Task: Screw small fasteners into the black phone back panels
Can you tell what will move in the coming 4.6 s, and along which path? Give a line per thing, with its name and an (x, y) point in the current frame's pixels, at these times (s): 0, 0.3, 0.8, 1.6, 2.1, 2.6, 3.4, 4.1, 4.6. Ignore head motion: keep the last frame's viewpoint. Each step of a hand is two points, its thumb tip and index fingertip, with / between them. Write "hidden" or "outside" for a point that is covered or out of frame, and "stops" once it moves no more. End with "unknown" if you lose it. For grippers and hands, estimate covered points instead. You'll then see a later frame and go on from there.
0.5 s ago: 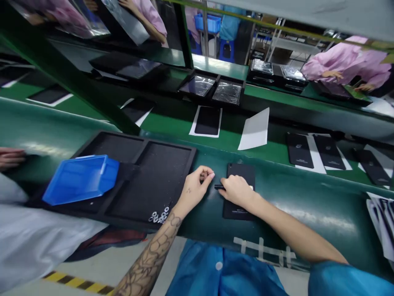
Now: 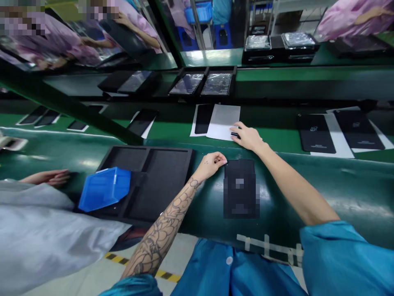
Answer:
black pen-like tool with cream tip: (239, 136) (254, 139) (273, 136) (244, 148) (231, 153) (220, 155) (218, 156) (245, 149) (268, 201)
white protective sheet: (223, 122) (241, 125) (259, 124) (263, 127) stops
left hand: (226, 161)/(226, 162) (227, 161)/(227, 162) (227, 162)/(226, 162) (229, 163)/(223, 158) (220, 159)/(214, 155) (227, 206)/(229, 195) (241, 216)/(238, 195) (233, 216)/(231, 197) (230, 185)/(225, 170)
right hand: (234, 136)/(232, 130) (247, 139)/(248, 136) (266, 136)/(265, 134) (257, 130)/(248, 149) (238, 133)/(235, 155) (218, 141)/(227, 159) (219, 145)/(225, 160) (247, 132)/(246, 155) (251, 190)/(255, 181)

